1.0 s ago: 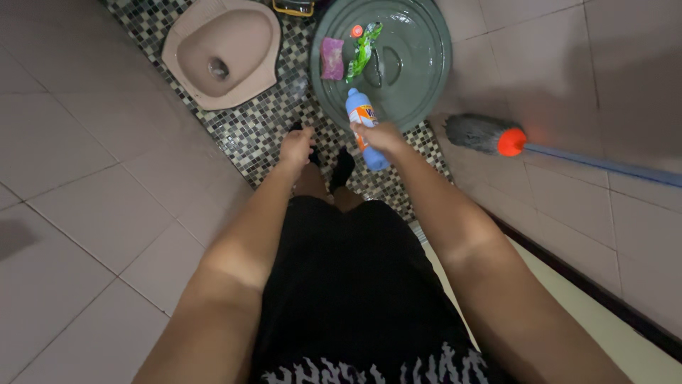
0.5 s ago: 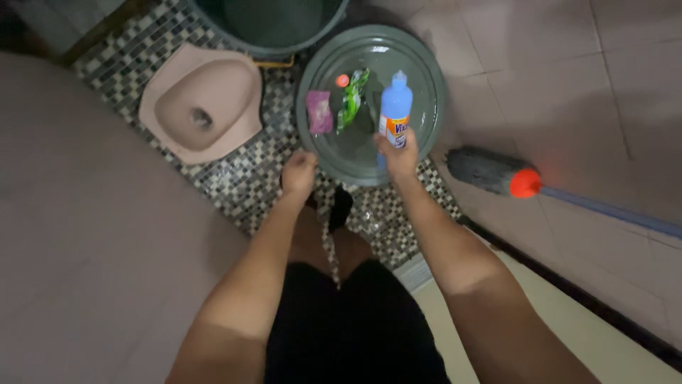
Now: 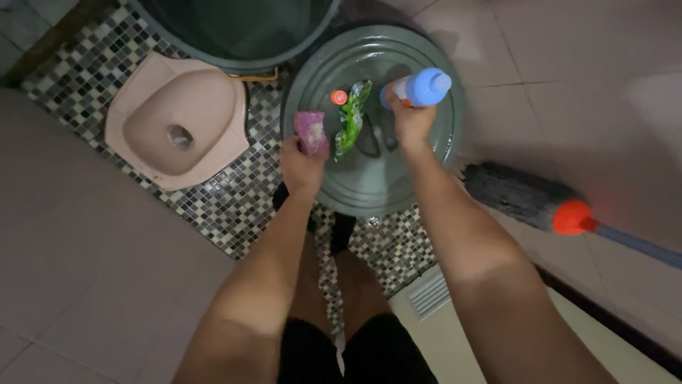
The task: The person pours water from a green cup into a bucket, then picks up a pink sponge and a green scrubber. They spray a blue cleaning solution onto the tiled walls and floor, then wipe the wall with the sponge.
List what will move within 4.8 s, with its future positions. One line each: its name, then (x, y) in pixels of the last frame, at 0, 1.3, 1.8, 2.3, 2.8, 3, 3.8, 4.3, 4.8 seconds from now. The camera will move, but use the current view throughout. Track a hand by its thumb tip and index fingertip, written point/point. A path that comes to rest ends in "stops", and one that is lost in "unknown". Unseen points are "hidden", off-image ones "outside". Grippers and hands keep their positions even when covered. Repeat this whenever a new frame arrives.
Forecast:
blue cleaner bottle: (413, 90) (376, 203) (376, 203) hidden hidden hidden hidden hidden hidden
pink sponge: (312, 133) (224, 146) (218, 140) outside outside outside outside outside outside
left hand: (323, 147)/(302, 139) (154, 140)/(169, 130) (127, 148)/(151, 141) outside outside outside unknown
right hand: (390, 94)/(399, 86) (293, 45)/(286, 49) (162, 143)/(163, 141) outside unknown

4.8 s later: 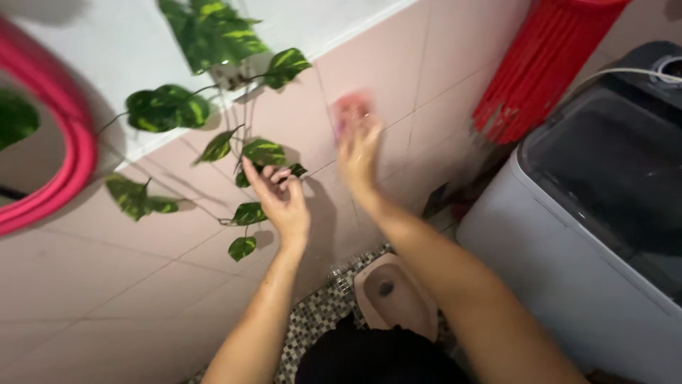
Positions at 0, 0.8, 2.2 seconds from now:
pink sponge: (353, 113) (365, 40) (464, 57)
left hand: (293, 178)/(244, 159) (326, 195)/(291, 165) (372, 206)/(366, 176)
right hand: (343, 118)/(352, 97) (376, 60)/(380, 41) (449, 72)/(468, 60)

